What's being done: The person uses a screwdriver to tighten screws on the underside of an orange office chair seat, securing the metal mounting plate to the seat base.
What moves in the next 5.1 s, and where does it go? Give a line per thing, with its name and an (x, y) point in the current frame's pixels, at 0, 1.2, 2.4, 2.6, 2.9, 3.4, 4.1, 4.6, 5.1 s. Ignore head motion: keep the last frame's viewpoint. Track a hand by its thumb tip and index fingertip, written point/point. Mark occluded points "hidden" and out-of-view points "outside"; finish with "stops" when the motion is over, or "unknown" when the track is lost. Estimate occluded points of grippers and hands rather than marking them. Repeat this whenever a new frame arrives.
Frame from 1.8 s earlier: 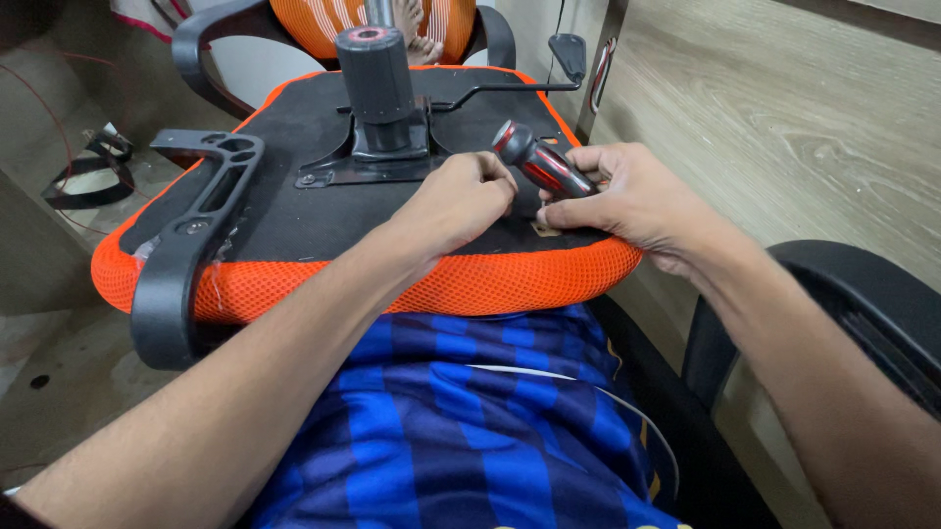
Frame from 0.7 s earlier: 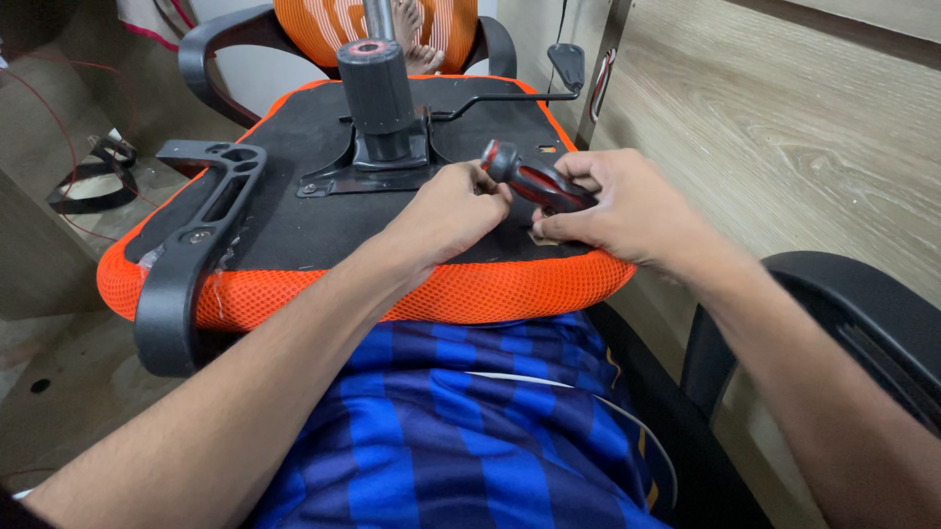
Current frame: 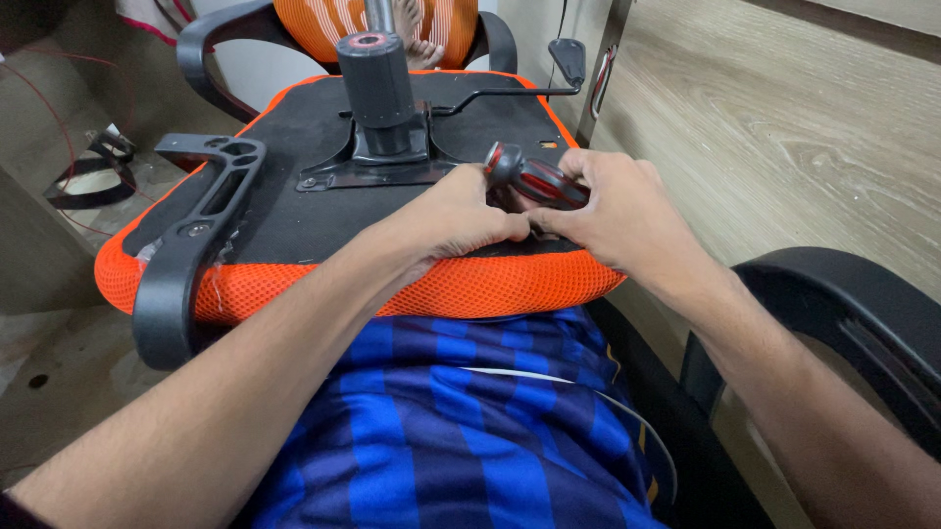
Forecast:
left hand: (524, 233)/(526, 217) (531, 236)/(524, 222) (532, 231)/(532, 228) (531, 231)/(523, 227) (532, 235)/(526, 230) (526, 233)/(521, 233) (538, 234)/(537, 230) (516, 228)/(528, 218) (507, 217)/(528, 213)
right hand: (536, 214)/(560, 198) (522, 215)/(532, 209) (536, 223)/(552, 213) (533, 225)/(545, 212) (532, 221)/(538, 213) (533, 223)/(545, 216) (523, 224)/(537, 214) (530, 222)/(547, 218) (534, 229)/(535, 207)

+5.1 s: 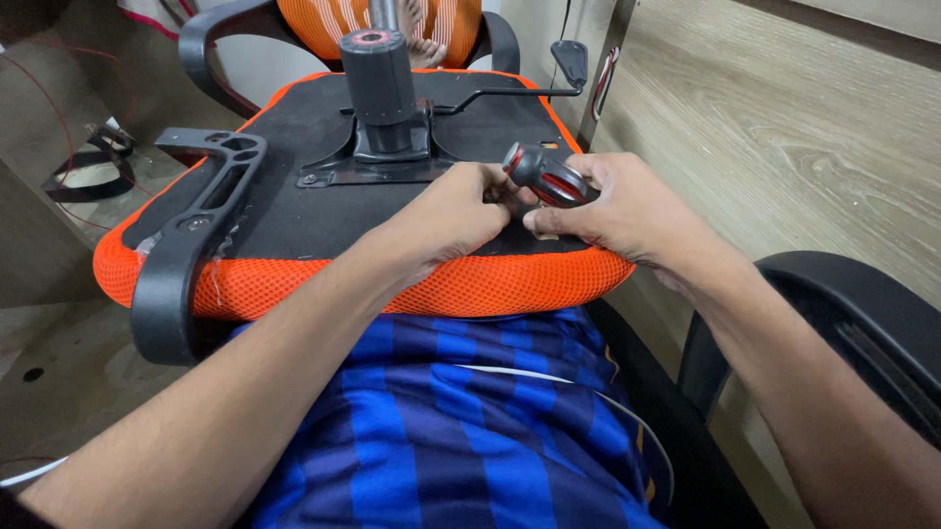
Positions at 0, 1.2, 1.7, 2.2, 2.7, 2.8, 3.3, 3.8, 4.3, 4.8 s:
red and black screwdriver: (585, 194) (583, 199) (588, 194) (598, 104) (586, 60) (580, 62) (538, 63) (540, 59) (575, 51) (570, 65)
left hand: (507, 216)/(528, 212) (514, 206)/(528, 208) (511, 204)/(527, 205) (522, 183)/(537, 198) (555, 211)/(555, 211) (553, 211)/(550, 207) (549, 202)/(547, 201) (549, 191)/(548, 200) (556, 196)/(563, 196) (554, 190)/(555, 196)
right hand: (534, 228)/(535, 206) (529, 231)/(553, 219) (534, 226)/(543, 215) (607, 24)/(589, 29) outside outside (527, 100)/(527, 58) (553, 69)/(527, 64) (541, 60)/(533, 42) (520, 80)/(554, 39)

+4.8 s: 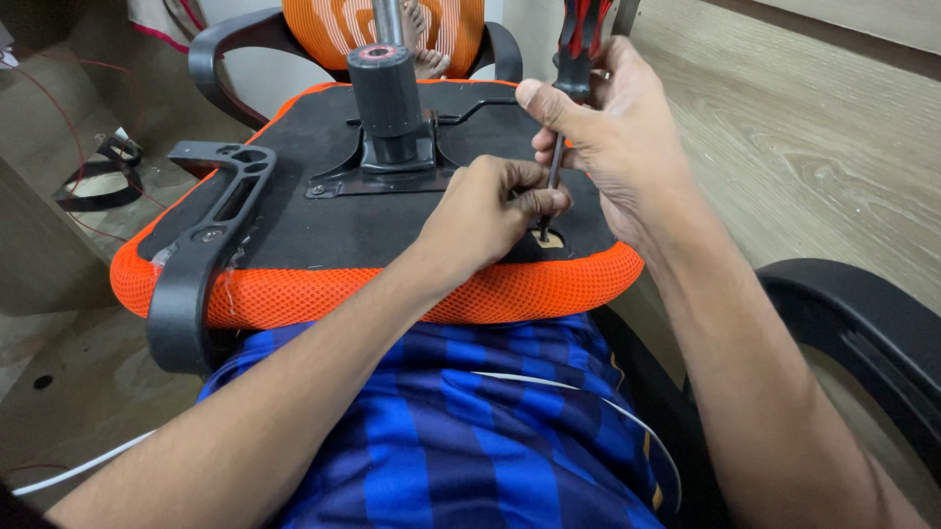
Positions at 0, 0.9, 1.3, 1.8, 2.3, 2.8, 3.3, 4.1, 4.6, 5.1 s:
red and black screwdriver: (572, 78) (549, 73) (554, 74) (582, 79) (567, 79) (568, 81) (581, 77) (571, 82) (567, 79) (550, 86)
left hand: (557, 199)/(558, 205) (558, 199)/(575, 189) (554, 193)/(556, 204) (558, 202)/(537, 205) (561, 205)/(563, 197) (559, 199)/(575, 195) (556, 209)/(565, 208) (560, 209)/(573, 204) stops
right hand: (523, 93)/(556, 53) (545, 90)/(556, 62) (559, 85)/(536, 73) (539, 97)/(544, 74) (550, 106)/(574, 76) (552, 114)/(551, 80) (567, 102)/(548, 80) (552, 103)/(570, 81) (565, 93)/(554, 63) (559, 91)/(536, 69)

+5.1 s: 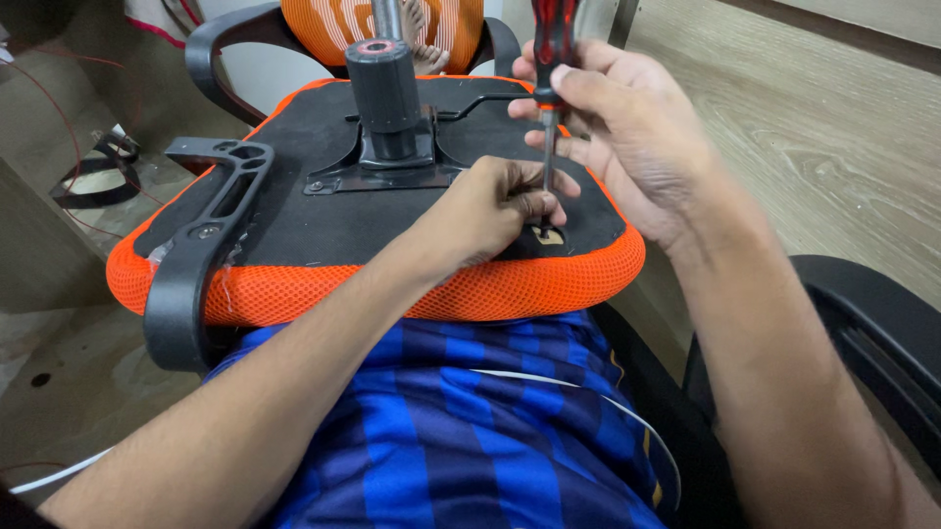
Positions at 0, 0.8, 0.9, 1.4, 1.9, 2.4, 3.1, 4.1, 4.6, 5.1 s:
red and black screwdriver: (551, 79) (582, 75) (573, 78) (579, 77) (567, 80) (564, 80) (558, 80) (569, 80) (556, 86) (562, 89)
left hand: (558, 198)/(572, 198) (564, 204)/(562, 195) (560, 210)/(554, 205) (563, 209)/(565, 197) (557, 202)/(566, 184) (552, 199)/(565, 194) (552, 203)/(568, 192) (553, 206)/(564, 197) (554, 204)/(554, 199) (560, 213)/(557, 207)
right hand: (560, 85)/(537, 62) (553, 97)/(572, 55) (526, 102)/(560, 50) (540, 103)/(549, 74) (561, 96)/(554, 72) (574, 97)/(560, 72) (553, 93)/(551, 68) (557, 94)/(541, 81) (518, 112)/(530, 85) (515, 108)/(545, 81)

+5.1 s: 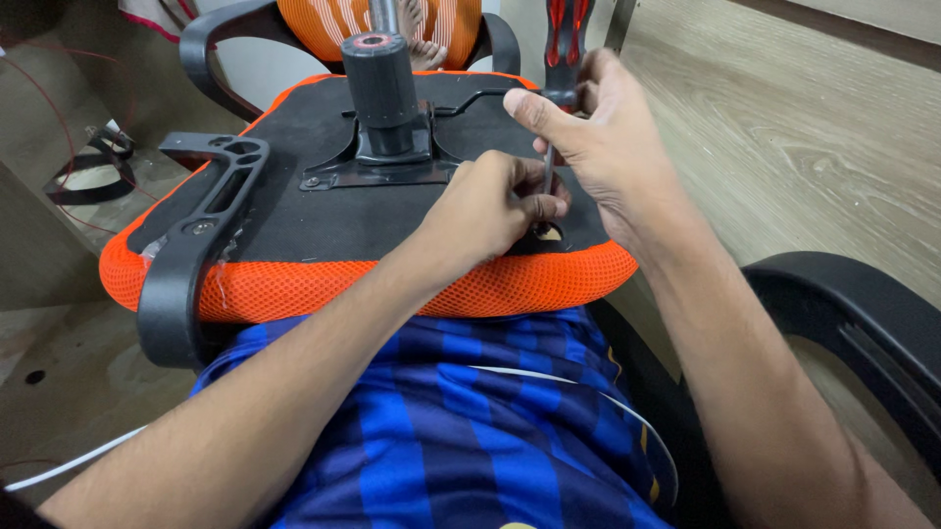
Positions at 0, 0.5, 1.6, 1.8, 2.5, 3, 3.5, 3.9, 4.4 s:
right hand: (513, 103)/(544, 76) (522, 102)/(556, 75) (522, 115)/(560, 74) (513, 107)/(521, 73) (576, 94)/(554, 66) (553, 91)/(553, 74) (538, 98)/(546, 70) (568, 2)/(550, 62) (540, 7)/(544, 47)

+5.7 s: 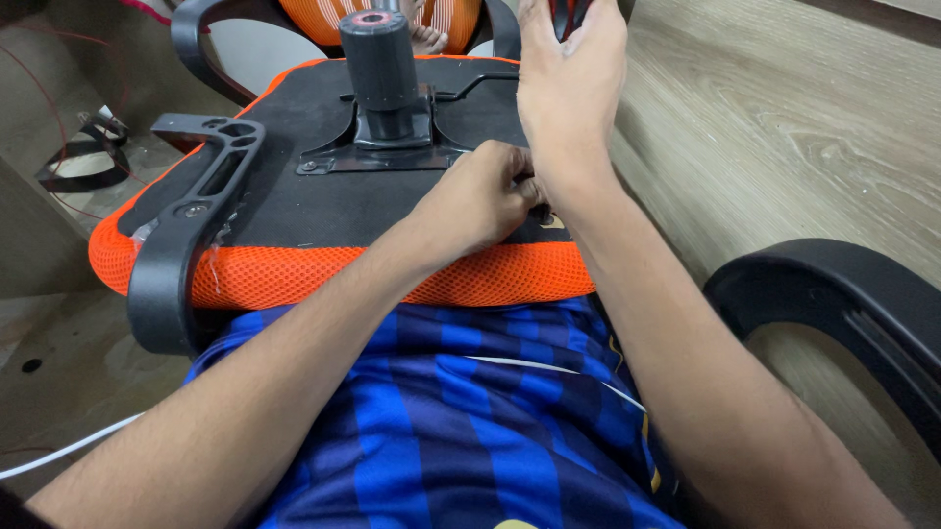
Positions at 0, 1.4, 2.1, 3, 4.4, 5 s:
red and black screwdriver: (566, 37) (500, 134) (493, 143) (504, 43) (454, 42) (458, 33)
left hand: (545, 184)/(540, 194) (407, 133)/(415, 127) (341, 127)/(352, 128) (449, 130)/(451, 140) (459, 139)/(465, 139) (466, 130)/(464, 131)
right hand: outside (468, 161)/(481, 138) (456, 169)/(473, 144) outside outside/(428, 8) outside

